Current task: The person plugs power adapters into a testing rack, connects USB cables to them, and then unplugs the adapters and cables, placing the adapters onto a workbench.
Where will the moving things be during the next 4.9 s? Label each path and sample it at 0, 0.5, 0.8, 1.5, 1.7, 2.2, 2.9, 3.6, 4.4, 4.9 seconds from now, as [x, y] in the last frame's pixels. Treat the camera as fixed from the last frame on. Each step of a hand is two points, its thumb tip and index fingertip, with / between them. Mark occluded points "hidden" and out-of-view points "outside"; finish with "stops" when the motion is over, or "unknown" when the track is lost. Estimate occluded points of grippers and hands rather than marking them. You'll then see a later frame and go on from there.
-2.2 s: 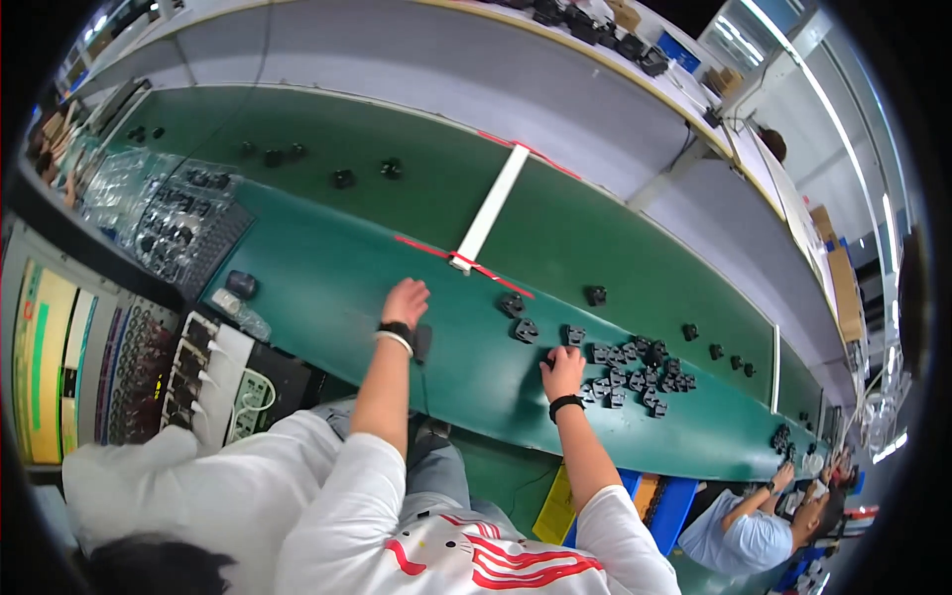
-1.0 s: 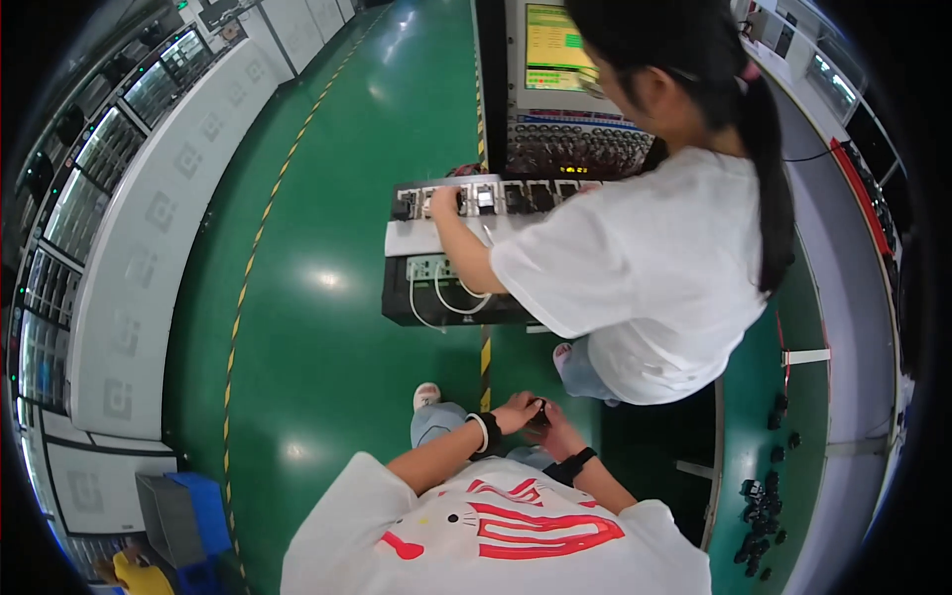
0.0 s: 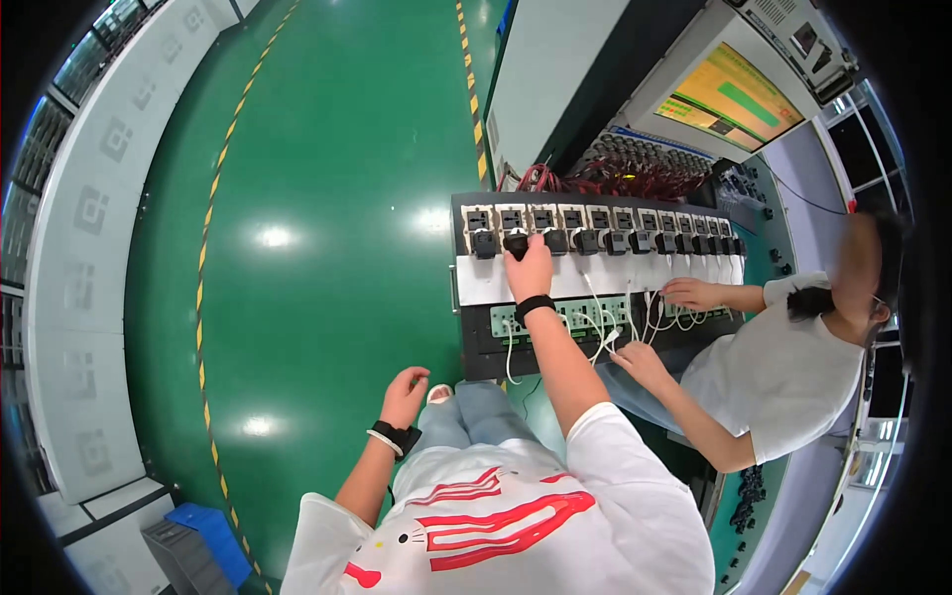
white USB cable: [509, 361] [509, 361] [509, 361] [512, 364] [529, 334] [503, 341] [497, 344] [495, 351] [470, 340] [470, 340]
white USB cable: hidden hidden hidden [557, 347] [557, 347] [557, 347] [557, 347] [557, 347] [559, 351] [625, 318]
left hand: [425, 379]/[426, 373] [455, 346]/[457, 340] [476, 339]/[481, 335] [468, 240]/[474, 236] [470, 244]/[479, 236] [477, 248]/[487, 240] [471, 247]/[485, 240] [468, 247]/[483, 241] [467, 243]/[482, 236] [497, 239]/[502, 226]
right hand: [509, 251]/[530, 244] [508, 252]/[530, 243] [513, 257]/[536, 253] [524, 434]/[512, 421] [529, 406]/[528, 393] [490, 283]/[470, 294] [482, 281]/[468, 288] [470, 283]/[476, 284] [547, 360]/[538, 362] [618, 345]/[616, 341]

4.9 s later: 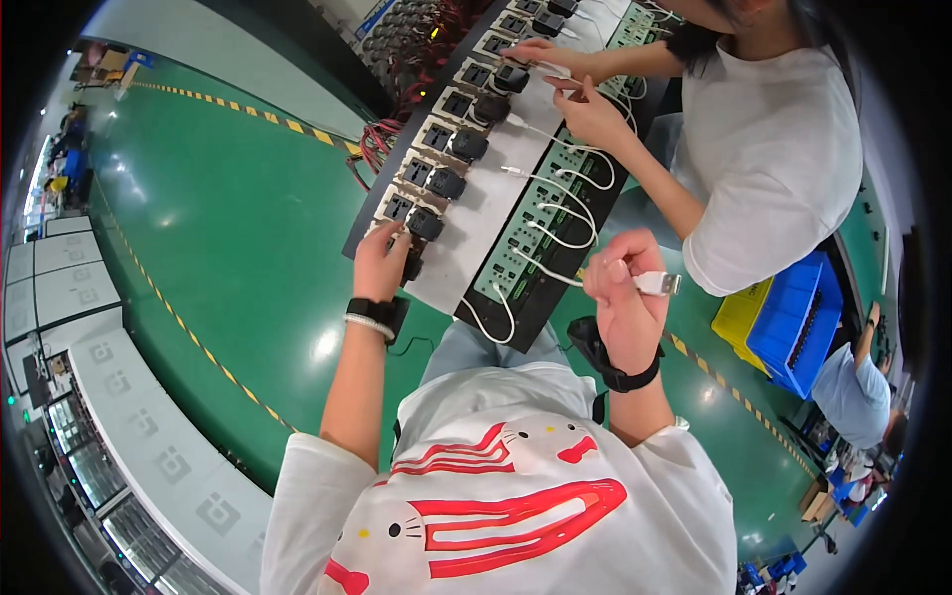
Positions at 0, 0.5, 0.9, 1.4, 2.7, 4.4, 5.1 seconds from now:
white USB cable: [558, 277] [516, 267] [517, 266] [472, 312] stops
white USB cable: [568, 245] [568, 245] [568, 245] [578, 231] [579, 224] hidden [539, 260]
left hand: [406, 240]/[397, 222] [424, 221]/[418, 209] [423, 219]/[421, 204] [428, 215]/[420, 196] [450, 186]/[441, 174] [450, 177]/[441, 167] [452, 174]/[437, 173]
right hand: [593, 259]/[587, 250] [448, 239]/[452, 248] [446, 234]/[452, 239] [595, 232]/[581, 229] [474, 202]/[480, 222] [556, 203]/[566, 182] [555, 237]/[555, 221]

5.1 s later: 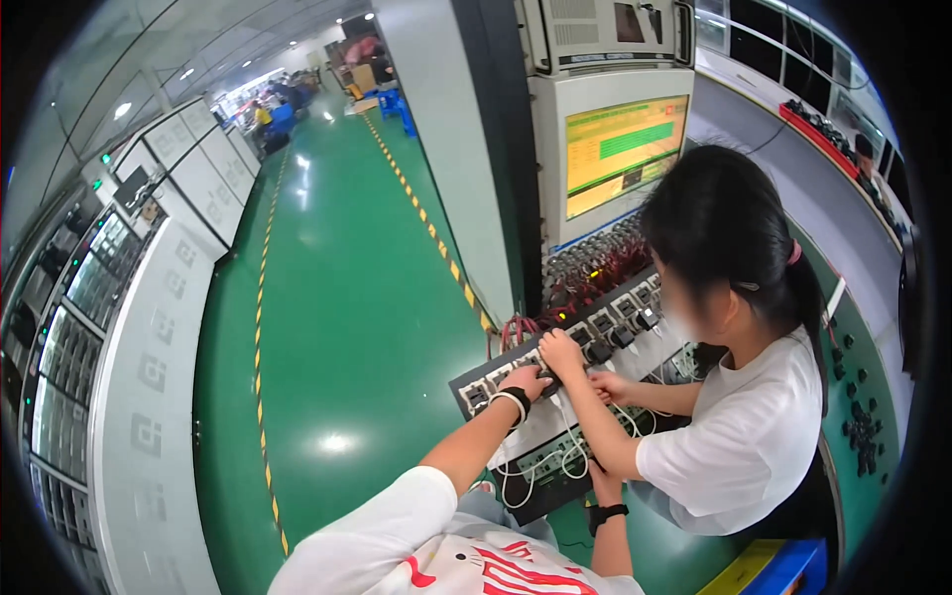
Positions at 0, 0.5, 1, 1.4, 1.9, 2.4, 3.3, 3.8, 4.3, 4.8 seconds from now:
left hand: [551, 380]/[541, 374] [499, 388]/[476, 372] [460, 390]/[461, 390] [466, 388]/[461, 404] [467, 392]/[457, 405] [460, 405]/[456, 410] [447, 419]/[455, 393] [501, 517]/[498, 513] [514, 535]/[519, 533] [737, 494]/[734, 490]
right hand: [592, 461]/[598, 451] [614, 474]/[618, 472] [585, 461]/[597, 458] [586, 464]/[597, 463] [582, 463]/[593, 473] [580, 469]/[596, 475] [584, 468]/[600, 474] [611, 552]/[608, 555] outside [697, 579]/[692, 580]

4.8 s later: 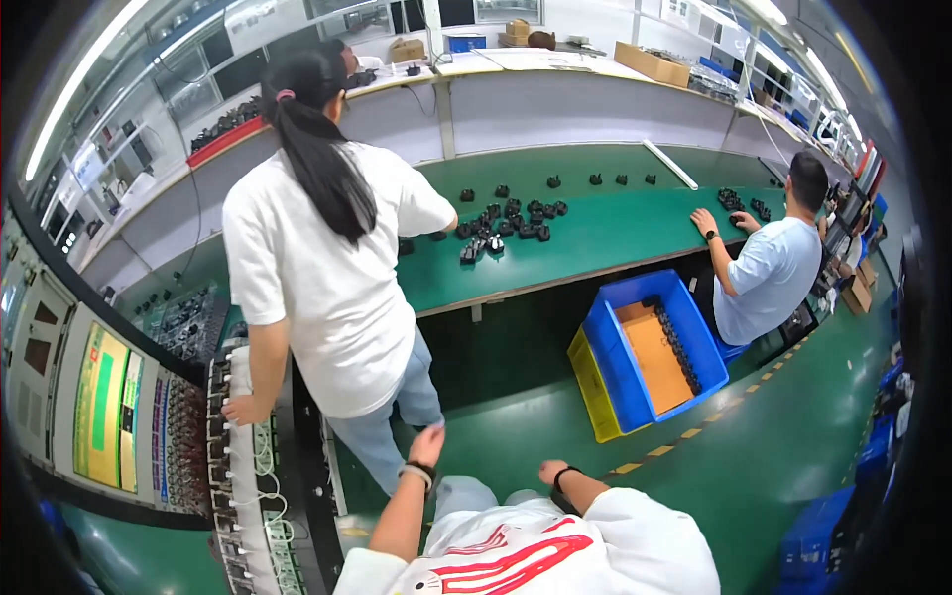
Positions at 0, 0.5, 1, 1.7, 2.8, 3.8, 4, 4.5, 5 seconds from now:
black power adapter: hidden [536, 180] [536, 180] [536, 180] [540, 171] [525, 425] [542, 506] outside hidden
black power adapter: hidden [486, 193] [486, 193] [471, 203] [505, 224] [510, 464] [533, 515] [518, 582] outside
black power adapter: hidden hidden hidden hidden [501, 226] [533, 471] [554, 509] [493, 579] outside
left hand: [438, 438]/[437, 434] [440, 424]/[438, 425] [486, 329]/[482, 328] [477, 220]/[455, 202] [492, 223]/[503, 230] [496, 474]/[500, 446] [522, 528]/[516, 501] outside/[486, 591] outside
right hand: [536, 475]/[539, 473] [551, 412]/[554, 417] [578, 281]/[575, 285] [600, 201]/[602, 179] [546, 199]/[539, 182] [535, 435]/[501, 430] [546, 492]/[514, 497] [494, 574]/outside outside

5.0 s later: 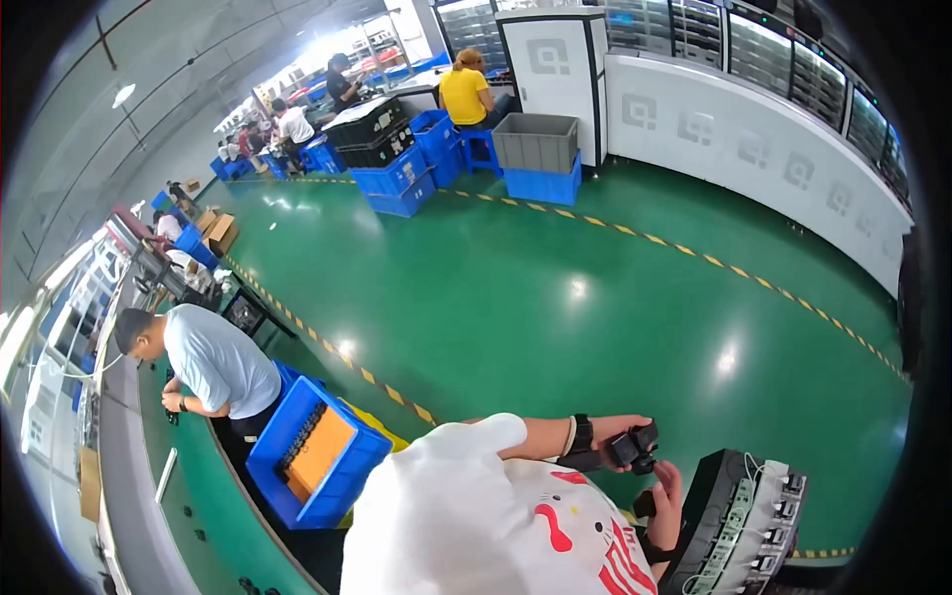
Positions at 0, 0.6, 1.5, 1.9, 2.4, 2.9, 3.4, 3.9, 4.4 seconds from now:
black power adapter: hidden hidden hidden hidden hidden [735, 582] outside outside outside
black power adapter: [625, 449] hidden hidden hidden hidden hidden [767, 409] [772, 501] [778, 518]
black power adapter: [643, 442] hidden hidden hidden hidden hidden [779, 402] [785, 476] [789, 493]
black power adapter: [643, 463] hidden hidden hidden hidden hidden [773, 417] [770, 480] [774, 497]
left hand: [644, 419]/[647, 447] [584, 363]/[578, 375] [681, 402]/[670, 403] [663, 378]/[654, 374] [693, 440]/[683, 433] [707, 399]/[696, 397] [787, 394]/[777, 409] [795, 463]/[783, 488] [800, 481]/[783, 507]
right hand: [657, 486]/[664, 465] [772, 583]/[768, 542] [790, 363]/[804, 349] [796, 357]/[815, 348] [809, 426]/[812, 421] [728, 594]/[733, 594] outside outside outside

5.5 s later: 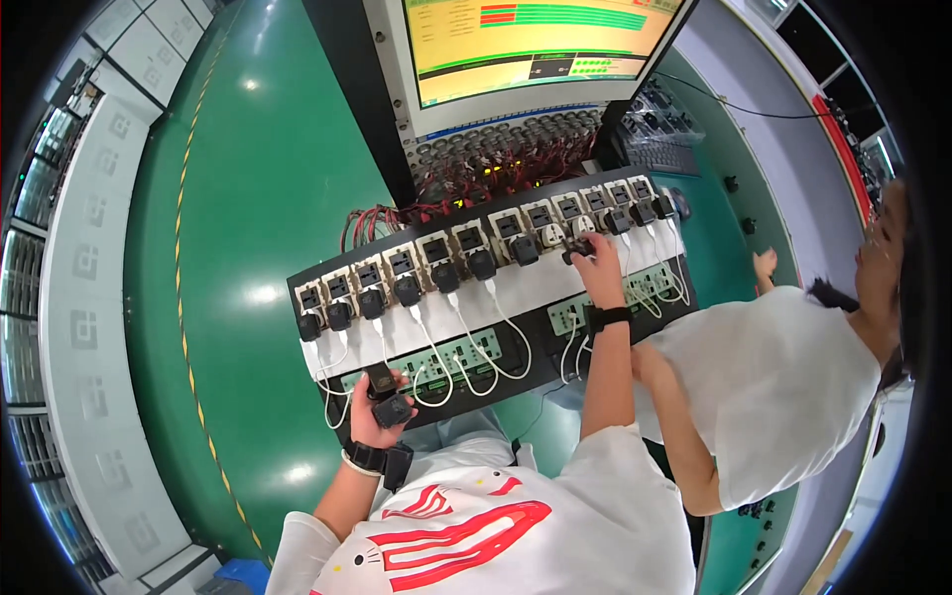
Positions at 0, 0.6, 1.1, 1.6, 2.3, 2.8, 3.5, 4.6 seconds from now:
black power adapter: [579, 248] [570, 238] [555, 233] [560, 240] stops
black power adapter: [382, 381] [387, 384] [398, 376] [427, 380] [600, 231] [589, 226] stops
black power adapter: [391, 411] [401, 414] [414, 407] [442, 401] [433, 402] [422, 402] [415, 369] [633, 234]
left hand: [359, 375]/[392, 373] [367, 381]/[400, 377] [393, 379]/[405, 363] [434, 398]/[424, 359] [447, 408]/[449, 388] [437, 405]/[441, 391] [400, 349]/[411, 348] [439, 341]/[445, 337]
right hand: [574, 253]/[582, 237] [565, 234]/[570, 226] [549, 232]/[553, 222] [446, 371]/[427, 365] [584, 237]/[602, 217] [583, 236]/[594, 212] [489, 362]/[491, 329] [625, 232]/[642, 222]

